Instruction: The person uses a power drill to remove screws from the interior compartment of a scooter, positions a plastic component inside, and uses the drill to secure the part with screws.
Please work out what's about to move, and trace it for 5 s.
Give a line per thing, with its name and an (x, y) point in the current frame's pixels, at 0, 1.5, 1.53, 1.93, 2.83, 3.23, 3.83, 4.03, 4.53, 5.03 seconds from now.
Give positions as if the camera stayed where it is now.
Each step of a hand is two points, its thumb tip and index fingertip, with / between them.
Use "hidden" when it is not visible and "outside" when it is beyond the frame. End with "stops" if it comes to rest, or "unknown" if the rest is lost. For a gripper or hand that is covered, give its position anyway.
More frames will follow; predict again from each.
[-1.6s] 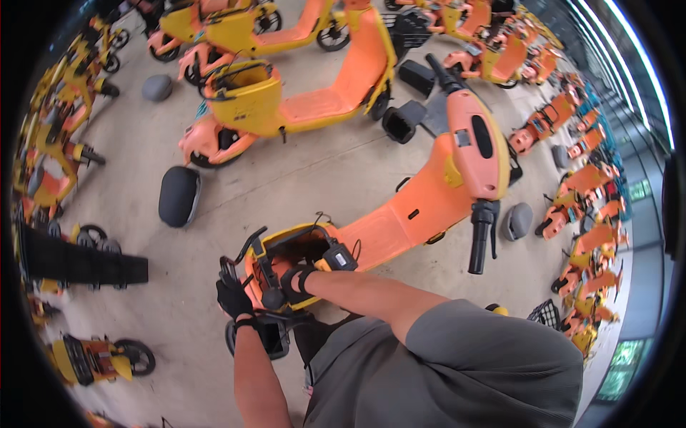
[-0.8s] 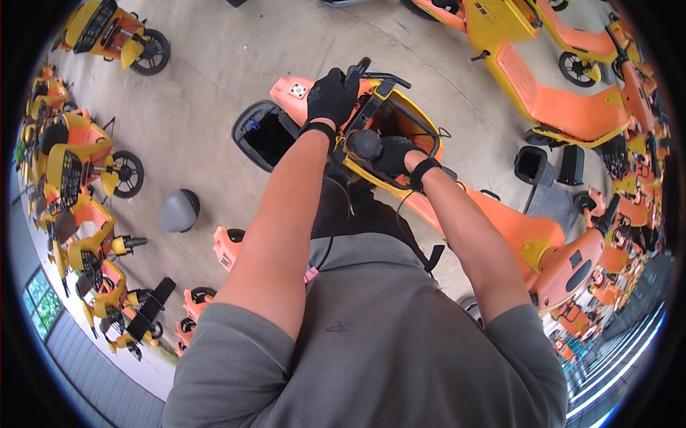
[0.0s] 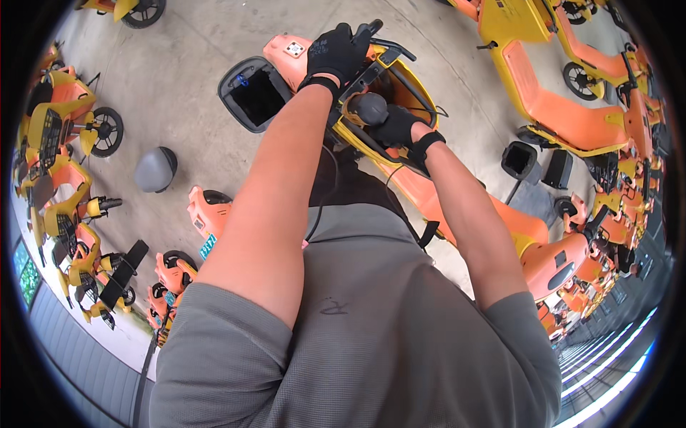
yellow and black cordless drill: (368, 109) (354, 119) (356, 119) (372, 121) (377, 115) (382, 113) (382, 115) stops
left hand: (370, 37)/(354, 37) (355, 49)/(350, 46) (356, 50)/(351, 47) (375, 54)/(376, 45) (379, 43)/(374, 35) (377, 40)/(372, 36) (379, 38)/(376, 38) (375, 46)/(375, 35) (379, 34)/(370, 40) (377, 36)/(367, 42)
right hand: (372, 132)/(378, 131) (365, 137)/(364, 130) (367, 138)/(366, 131) (373, 141)/(375, 131) (375, 139)/(376, 123) (385, 137)/(385, 128) (385, 138)/(385, 127) (384, 139)/(384, 129) stops

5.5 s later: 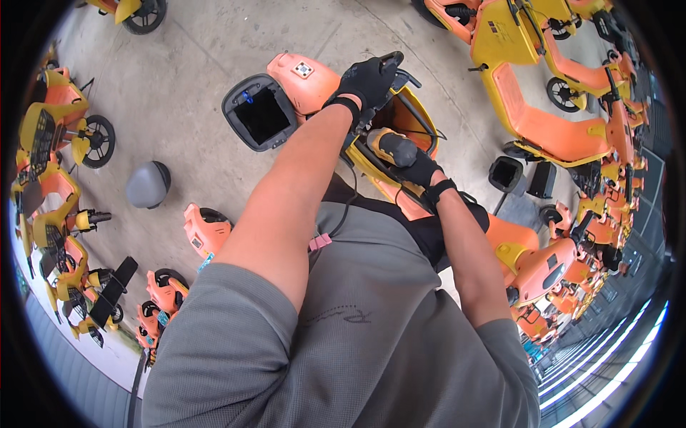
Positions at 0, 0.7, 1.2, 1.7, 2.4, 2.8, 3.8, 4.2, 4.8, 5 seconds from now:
yellow and black cordless drill: (393, 148) (414, 163) (429, 177) (433, 173) (422, 189) (454, 191) (531, 184) (508, 171) (401, 155) (397, 150)
left hand: (396, 69)/(382, 65) (367, 139)/(374, 120) (358, 130)/(358, 127) (290, 138)/(283, 139) (379, 119)/(386, 120) (398, 114)/(403, 119) (400, 189)/(417, 182) (394, 218)/(393, 217) (336, 83)/(334, 82) (369, 84)/(366, 81)
right hand: (392, 170)/(392, 154) (401, 180)/(405, 163) (410, 183)/(415, 167) (414, 180)/(421, 171) (405, 189)/(409, 170) (425, 192)/(436, 174) (495, 174)/(502, 147) (463, 171)/(471, 154) (390, 174)/(395, 155) (388, 170)/(392, 153)

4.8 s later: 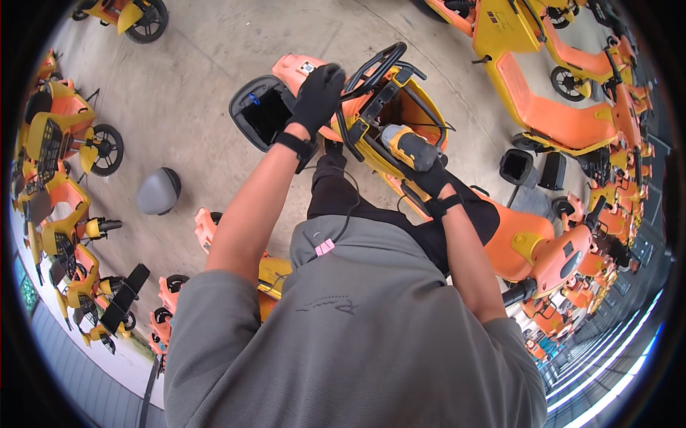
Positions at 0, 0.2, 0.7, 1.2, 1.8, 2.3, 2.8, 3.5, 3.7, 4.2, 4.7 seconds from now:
yellow and black cordless drill: (411, 148) (406, 143) (397, 134) (384, 120) (391, 119) (393, 115) (397, 113) (396, 117) (399, 119) (403, 126) (418, 145)
left hand: (340, 76)/(339, 76) (373, 76)/(371, 73) (380, 78)/(373, 79) (380, 77)/(375, 80) (384, 81)/(380, 82) (384, 81)/(380, 82) (386, 80)/(381, 82) (387, 75)/(381, 81) (370, 76)/(366, 73) (361, 134)/(357, 120) (364, 123)/(368, 119)
right hand: (400, 167)/(404, 148) (398, 163)/(401, 146) (390, 155)/(392, 139) (392, 143)/(394, 136) (403, 137)/(400, 127) (400, 138)/(398, 130) (401, 139)/(399, 131) (400, 142)/(398, 132) (401, 142)/(399, 132) (402, 152)/(401, 141) (408, 166)/(410, 155)

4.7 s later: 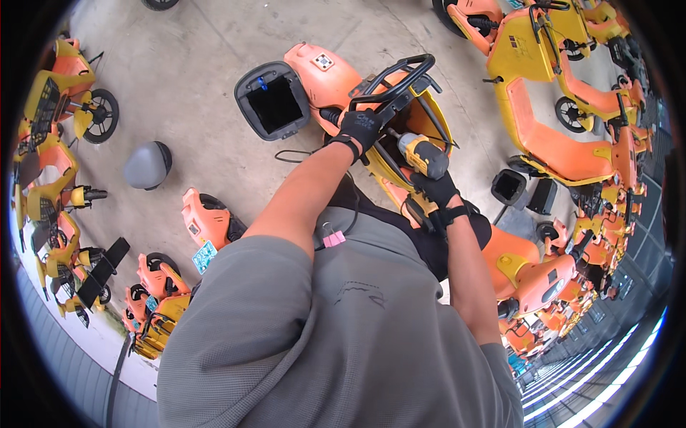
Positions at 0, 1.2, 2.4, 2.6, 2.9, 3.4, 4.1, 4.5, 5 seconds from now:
yellow and black cordless drill: (423, 156) (419, 155) (455, 117) (445, 106) (443, 105) (441, 97) (446, 91) stops
left hand: (373, 126)/(378, 123) (331, 117)/(318, 108) (412, 83)/(402, 75) (414, 85)/(408, 72) (411, 73)/(403, 74) (413, 69)/(404, 71) (409, 74)/(402, 72) (413, 71)/(403, 73) (413, 69)/(402, 73)
right hand: (411, 176)/(414, 165) (404, 174)/(408, 164) (434, 132)/(434, 133) (430, 124)/(430, 128) (430, 125)/(432, 129) (441, 121)/(441, 118) stops

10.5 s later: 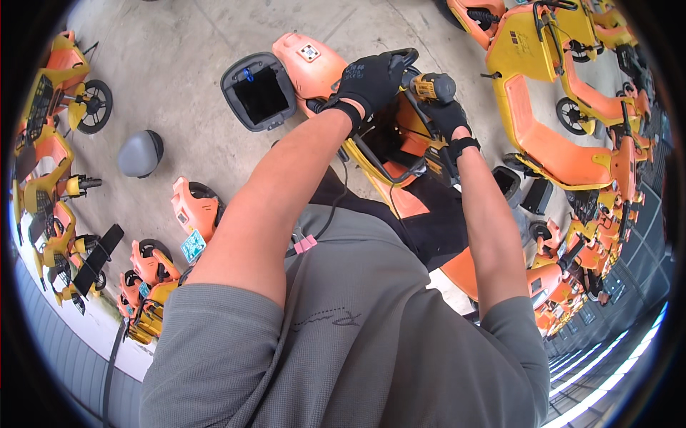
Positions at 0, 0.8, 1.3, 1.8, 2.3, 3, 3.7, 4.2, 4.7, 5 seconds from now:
yellow and black cordless drill: (433, 89) (439, 88) (441, 91) (442, 96) (465, 138) (450, 167) (453, 163) (456, 161) (437, 112) (436, 96)
left hand: (403, 63)/(393, 70) (401, 64)/(391, 68) (401, 61)/(389, 67) (398, 67)/(390, 68) (409, 77)/(403, 60) (385, 81)/(391, 76) (360, 138)/(358, 134) (285, 111)/(272, 101) (388, 65)/(385, 78) (388, 68)/(384, 81)
right hand: (420, 102)/(429, 104) (425, 115)/(425, 115) (426, 117)/(428, 118) (427, 119)/(429, 119) (441, 138)/(440, 134) (432, 166)/(431, 163) (432, 162)/(433, 157) (432, 162)/(433, 154) (422, 130)/(425, 133) (423, 117)/(425, 121)

